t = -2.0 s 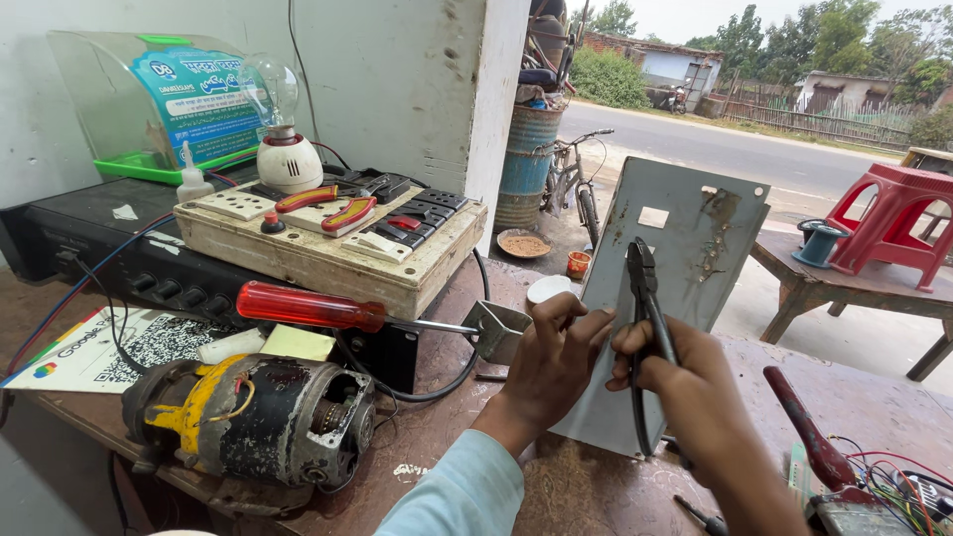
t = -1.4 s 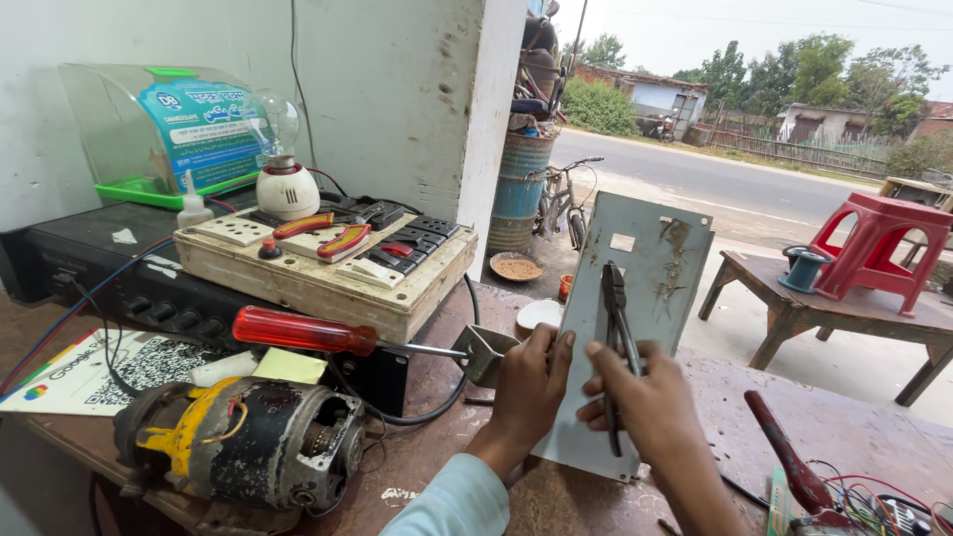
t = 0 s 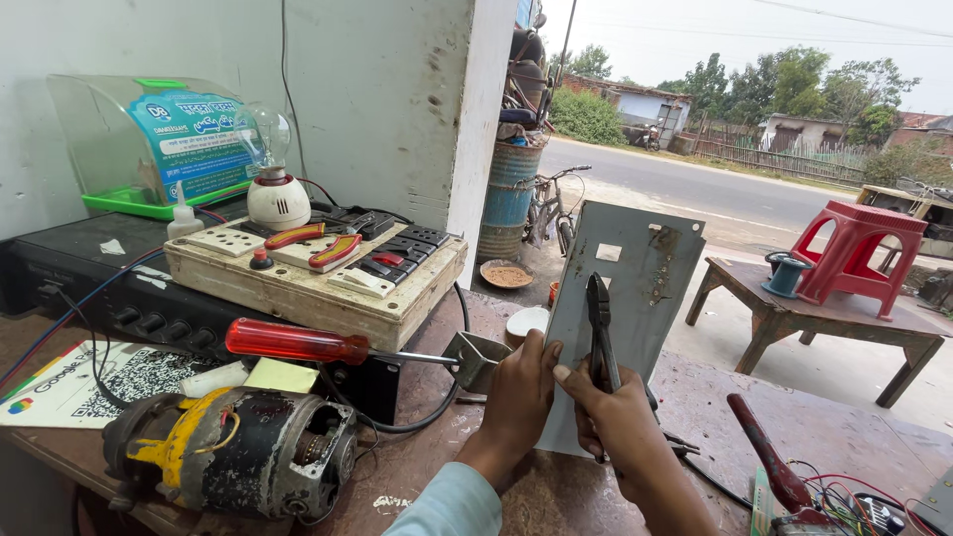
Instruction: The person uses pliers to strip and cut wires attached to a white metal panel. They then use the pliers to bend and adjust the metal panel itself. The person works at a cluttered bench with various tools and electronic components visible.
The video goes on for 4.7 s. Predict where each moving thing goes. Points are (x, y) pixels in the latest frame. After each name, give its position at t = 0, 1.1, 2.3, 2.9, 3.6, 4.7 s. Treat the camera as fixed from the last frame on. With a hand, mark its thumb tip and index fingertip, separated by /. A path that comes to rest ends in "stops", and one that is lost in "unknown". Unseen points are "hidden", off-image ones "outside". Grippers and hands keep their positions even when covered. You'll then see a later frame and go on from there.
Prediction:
white-grey metal panel: (618, 328) (627, 325) (647, 293) (630, 301) (655, 319) (645, 298)
black pliers: (602, 350) (612, 358) (630, 350) (615, 354) (676, 375) (628, 362)
left hand: (558, 346)/(544, 355) (568, 354)/(548, 358) (592, 359)/(564, 340) (581, 341)/(562, 324) (592, 356)/(590, 346) (574, 351)/(585, 333)
right hand: (560, 369)/(583, 395) (571, 388)/(600, 402) (577, 399)/(626, 410) (573, 405)/(613, 410) (643, 425)/(663, 437) (605, 356)/(592, 400)

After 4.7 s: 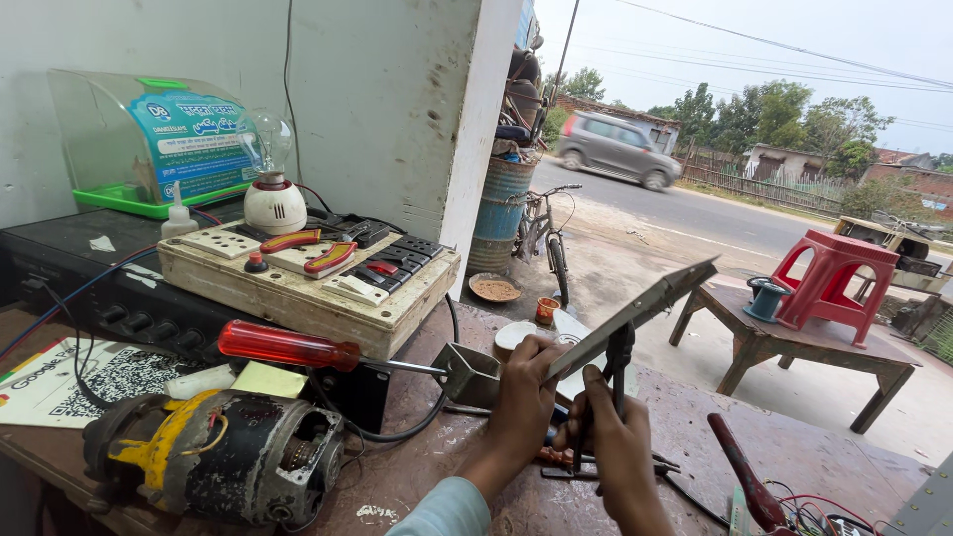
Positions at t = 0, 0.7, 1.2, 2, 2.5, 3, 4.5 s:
white-grey metal panel: (631, 317) (616, 313) (629, 331) (630, 328) (596, 307) (594, 301) (608, 306)
black pliers: (614, 380) (607, 380) (622, 388) (602, 393) (585, 403) (609, 425) (595, 376)
left hand: (561, 367)/(572, 350) (549, 365)/(553, 352) (556, 370)/(558, 355) (552, 375)/(562, 360) (552, 349)/(545, 348) (554, 348)/(544, 348) (552, 357)/(552, 352)
right hand: (591, 374)/(576, 417) (579, 393)/(591, 434) (608, 392)/(605, 414) (578, 388)/(573, 422) (574, 386)/(541, 426) (589, 432)/(596, 425) (575, 428)/(566, 375)

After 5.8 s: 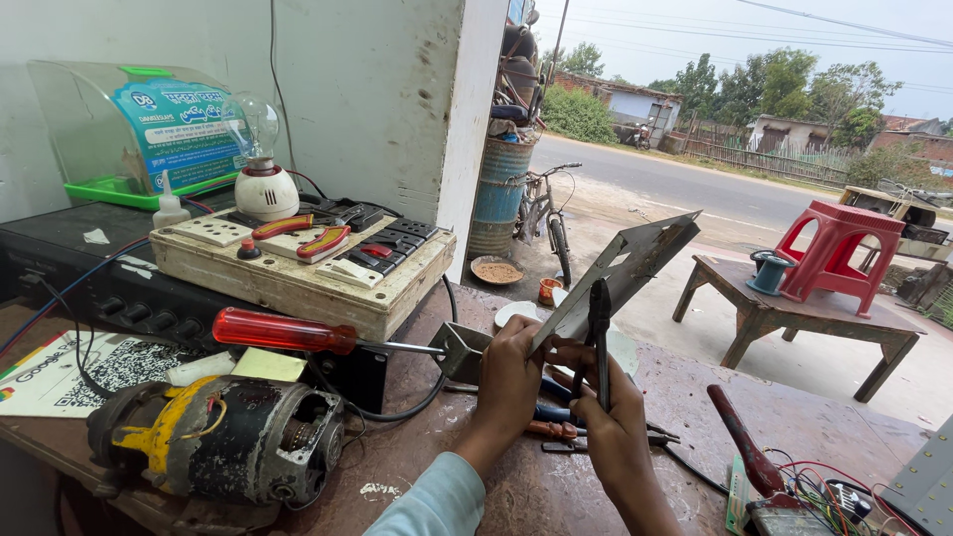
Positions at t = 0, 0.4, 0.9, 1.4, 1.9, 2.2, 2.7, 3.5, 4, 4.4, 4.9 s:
white-grey metal panel: (615, 283) (630, 298) (657, 328) (701, 361) (687, 378) (687, 384) (686, 386) (689, 389) (683, 388) (683, 385) (686, 381)
black pliers: (597, 351) (618, 356) (666, 367) (708, 387) (701, 405) (699, 418) (699, 418) (702, 416) stops
left hand: (542, 346)/(554, 330) (543, 355)/(549, 340) (537, 373)/(542, 329) (545, 375)/(539, 328) (568, 397)/(561, 367) (581, 425)/(566, 410) stops
right hand: (581, 398)/(564, 352) (600, 386)/(598, 391) (642, 372)/(650, 373) (671, 367)/(675, 387) (675, 382)/(682, 404) (677, 396)/(683, 412) (675, 398)/(679, 410) (673, 399)/(679, 409) stops

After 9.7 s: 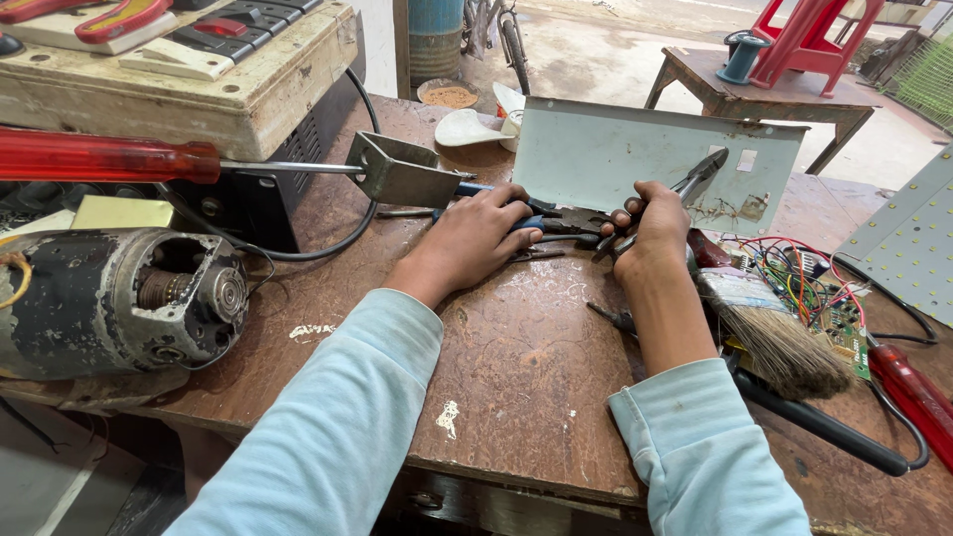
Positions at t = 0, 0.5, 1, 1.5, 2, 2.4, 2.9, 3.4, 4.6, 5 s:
black pliers: (673, 195) (673, 197) (662, 196) (570, 178) (549, 203) (545, 196) (542, 224) (537, 214) (569, 166) (569, 211)
left hand: (537, 232)/(524, 218) (538, 233)/(526, 219) (537, 234)/(524, 220) (540, 237)/(529, 216) (536, 240)/(528, 211) (513, 180)/(507, 155) (511, 226)/(532, 190) (508, 225)/(510, 186) (491, 160)/(470, 134) (433, 143)/(414, 154)
right hand: (642, 185)/(644, 191) (642, 185)/(645, 192) (629, 187)/(636, 197) (562, 191)/(578, 198) (540, 213)/(563, 203) (537, 209)/(559, 192) (528, 224)/(540, 204) (524, 235)/(548, 199) (586, 198)/(591, 189) (568, 228)/(587, 197)

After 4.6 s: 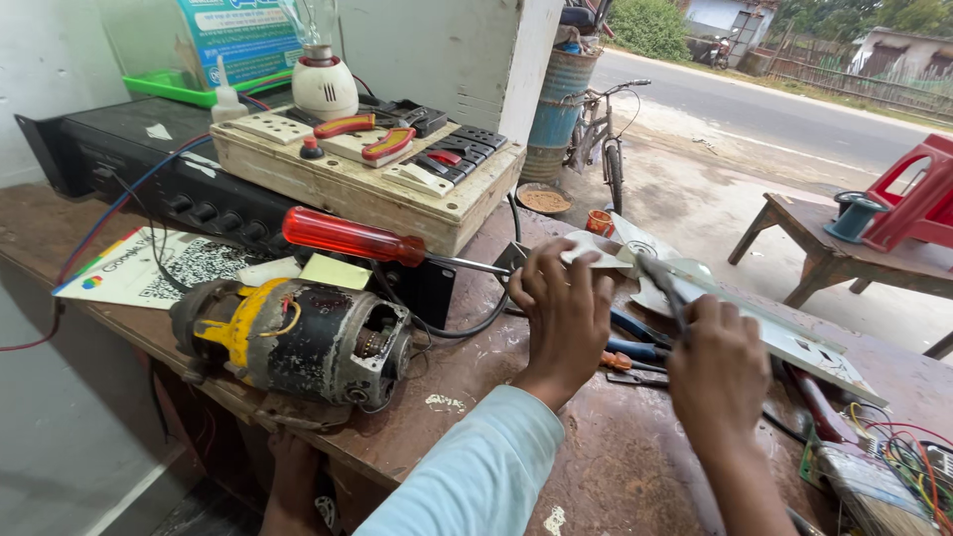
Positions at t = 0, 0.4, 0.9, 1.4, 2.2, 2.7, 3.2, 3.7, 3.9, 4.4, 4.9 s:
black pliers: (673, 301) (665, 341) (662, 366) (646, 376) (641, 374) (623, 372) (645, 386) (650, 381) (652, 378) stops
small thin metal bit: (637, 381) (637, 381) hidden hidden hidden hidden hidden (669, 312) (665, 313) (645, 334) (667, 330)
left hand: (601, 282)/(587, 256) (554, 258)/(533, 263) (658, 340)/(648, 326) (634, 357)/(635, 327) (637, 304)/(618, 337) (623, 303)/(610, 329) (614, 287)/(605, 322) (652, 335)/(636, 339) (648, 330)/(636, 330) (637, 336)/(625, 323) (645, 329)/(631, 321)
right hand: (686, 335)/(693, 327) (661, 359)/(686, 333) (655, 352)/(660, 339) (659, 387)/(645, 361) (633, 379)/(623, 355) (606, 376)/(627, 367) (618, 365)/(618, 366) (672, 317)/(661, 323) (677, 317)/(669, 318) (676, 331)/(668, 332) (703, 326)/(698, 323)

